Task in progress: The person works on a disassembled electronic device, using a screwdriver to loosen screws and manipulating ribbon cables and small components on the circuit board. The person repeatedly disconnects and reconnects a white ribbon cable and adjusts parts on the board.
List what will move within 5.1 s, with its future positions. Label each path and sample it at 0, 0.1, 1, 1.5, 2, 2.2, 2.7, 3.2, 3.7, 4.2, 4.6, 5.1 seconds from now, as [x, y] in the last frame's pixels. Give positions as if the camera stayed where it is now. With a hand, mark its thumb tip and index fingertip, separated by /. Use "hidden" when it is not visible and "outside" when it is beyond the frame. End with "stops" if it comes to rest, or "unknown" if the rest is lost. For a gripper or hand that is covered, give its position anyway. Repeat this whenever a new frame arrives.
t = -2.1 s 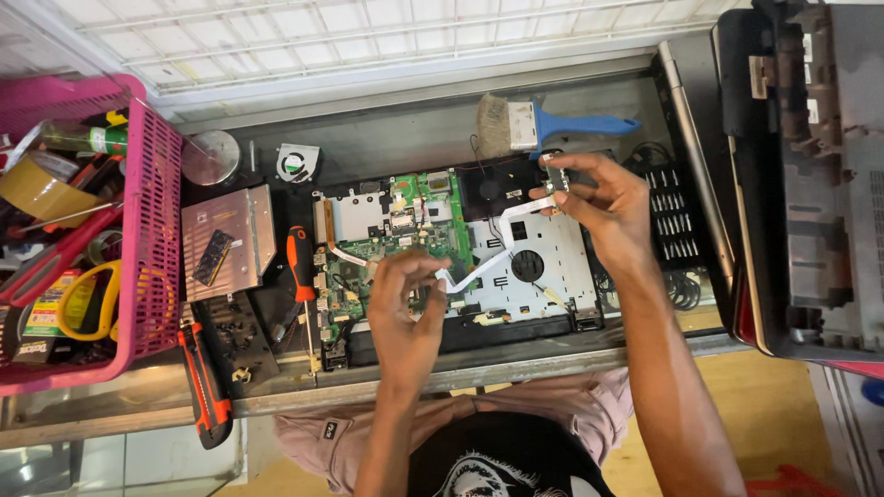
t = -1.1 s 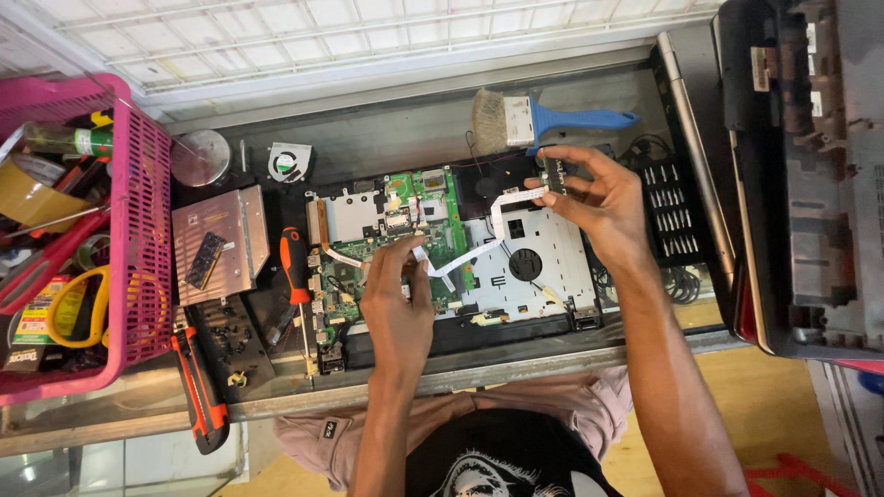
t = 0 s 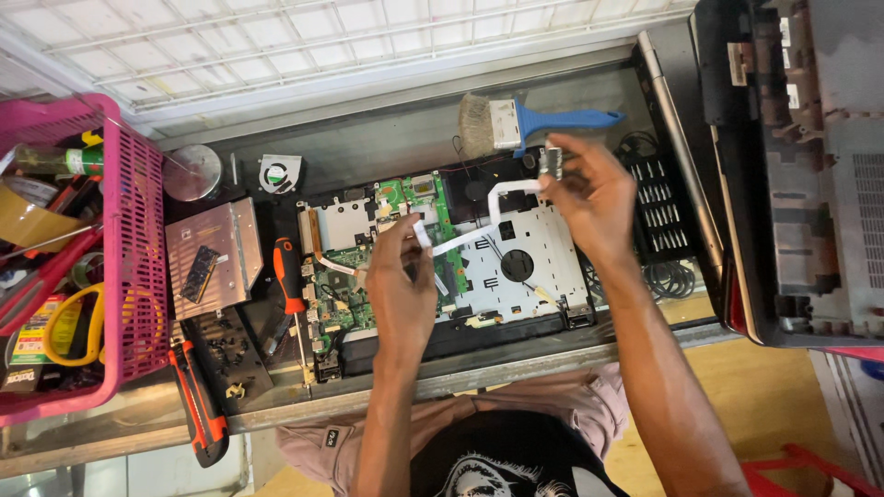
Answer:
white ribbon cable with small circuit board: [495, 197] [506, 187] [534, 178] [510, 197] [550, 349] [540, 338] [390, 280] [382, 316] stops
orange and black screwdriver: [293, 300] [293, 300] [293, 300] [293, 300] [293, 300] [293, 300] [293, 300] [293, 300] [291, 302] [288, 301] [274, 312] [403, 248]
left hand: [423, 257]/[416, 217] [432, 258]/[426, 217] [431, 226]/[435, 212] [503, 238]/[496, 195] [566, 305]/[571, 302] [539, 299]/[547, 285] [386, 265]/[383, 278] [311, 333]/[303, 342] [297, 344]/[296, 344] [301, 335]/[296, 342] [285, 350]/[291, 347] [399, 296]/[431, 289]
right hand: [540, 181]/[554, 142] [559, 170]/[572, 131] [588, 164]/[603, 125] [565, 176]/[566, 138] [556, 297]/[537, 281] [533, 287]/[505, 291] [517, 268]/[484, 245] [522, 272]/[490, 249] [438, 352]/[410, 330] [371, 389]/[332, 382] [360, 406]/[339, 388] [392, 244]/[418, 126]

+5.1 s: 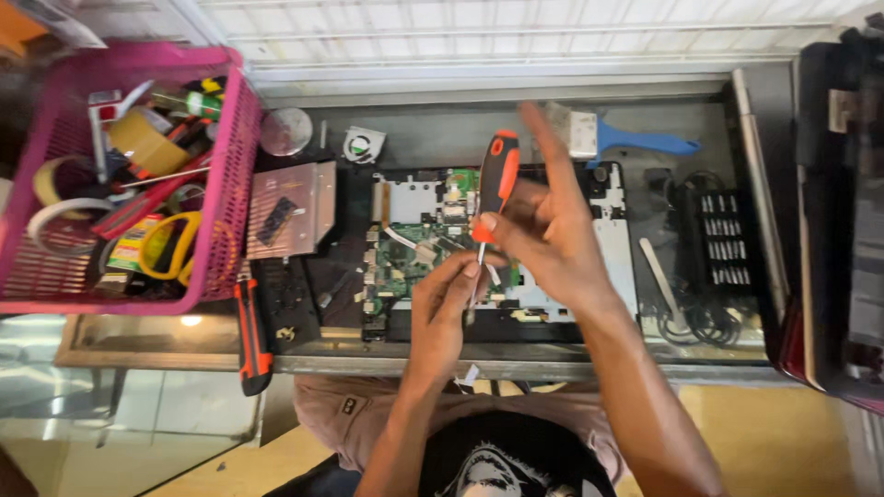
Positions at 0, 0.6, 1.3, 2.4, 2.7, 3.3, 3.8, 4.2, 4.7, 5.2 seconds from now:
orange and black screwdriver: [485, 224] [568, 116] [543, 122] [452, 241] [543, 140] [560, 129] [535, 111] [532, 120] [533, 115] [539, 118]
left hand: [474, 265]/[503, 268] [408, 289]/[406, 273] [415, 288]/[416, 270] [422, 306]/[414, 299] [417, 300]/[414, 282] [426, 298]/[429, 285] stops
right hand: [482, 215]/[528, 112] [570, 113]/[635, 55] [543, 133]/[559, 77] [445, 240]/[465, 182] [538, 137]/[584, 90] [556, 124]/[599, 84] [523, 81]/[567, 68] [520, 91]/[552, 98] [563, 106]/[532, 83] [537, 133]/[533, 91]

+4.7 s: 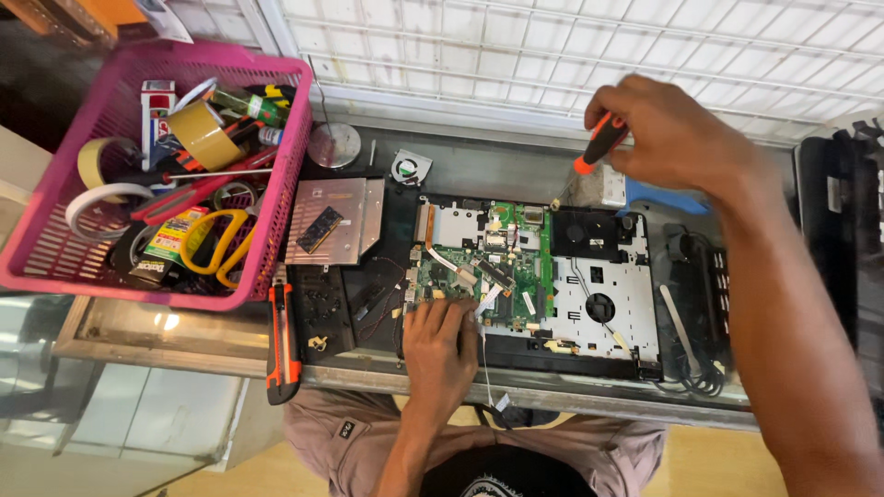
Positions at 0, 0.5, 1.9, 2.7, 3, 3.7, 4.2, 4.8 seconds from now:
orange and black screwdriver: [587, 162] [593, 165] [576, 159] [612, 150] [604, 144] [607, 144] [622, 148] [402, 260]
left hand: [470, 314]/[476, 307] [469, 315]/[476, 306] [511, 244]/[525, 235] [560, 217]/[548, 236] [548, 248]/[532, 246] [553, 248]/[534, 252] [557, 220]/[554, 216] [421, 264]/[400, 255]
right hand: [622, 158]/[594, 134] [594, 178]/[593, 141] [555, 188]/[555, 180] [570, 191]/[572, 182] [607, 176]/[603, 176] [609, 174]/[601, 180] [620, 180]/[612, 181] [590, 216]/[568, 208]

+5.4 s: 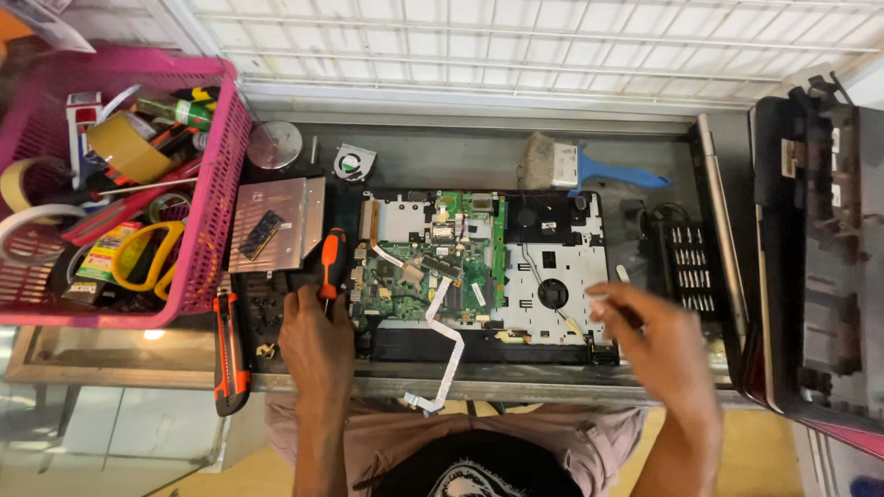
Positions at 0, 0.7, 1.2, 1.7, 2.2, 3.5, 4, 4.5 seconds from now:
white ribbon cable with small circuit board: [431, 318] [457, 335] [472, 321] [474, 333] [513, 349] [553, 205] [556, 191] [557, 189]
left hand: [340, 298]/[322, 300] [454, 284]/[447, 250] [442, 275]/[439, 257] [468, 322]/[481, 311] [507, 336]/[511, 303] [538, 211]/[540, 204] [537, 198]/[532, 200] [546, 192]/[544, 191]
right hand: [600, 314]/[591, 288] [498, 411]/[477, 386] [521, 364]/[504, 350] [568, 319]/[556, 293] [554, 332]/[549, 311] [612, 233]/[619, 231] [613, 223]/[616, 222] [610, 221]/[611, 223]

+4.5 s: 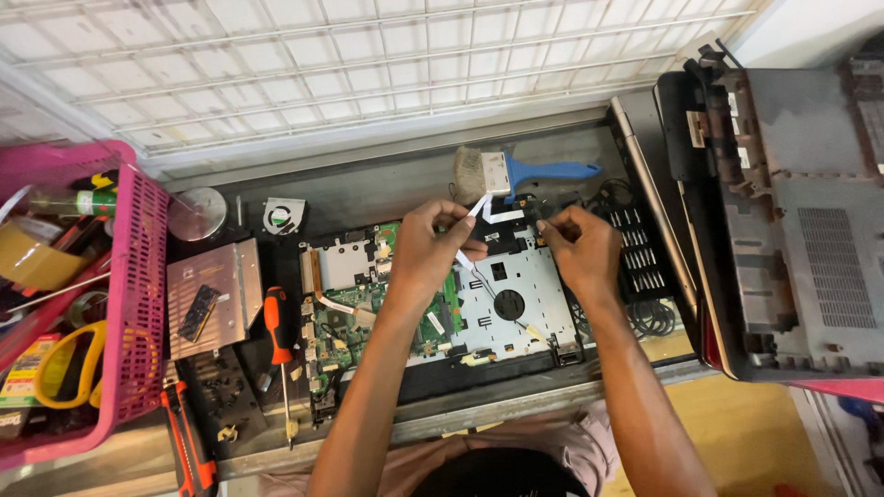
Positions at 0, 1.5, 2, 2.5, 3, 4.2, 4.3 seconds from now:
white ribbon cable with small circuit board: [488, 206] [490, 208] [490, 221] [504, 226] stops
left hand: [471, 219]/[470, 217] [451, 223]/[456, 218] [452, 232]/[461, 232] [469, 236]/[474, 238] [470, 241]/[477, 241] stops
right hand: [544, 227]/[546, 228] [554, 227]/[544, 213] [544, 229]/[550, 200] [545, 227]/[541, 208] [530, 231]/[542, 218] stops

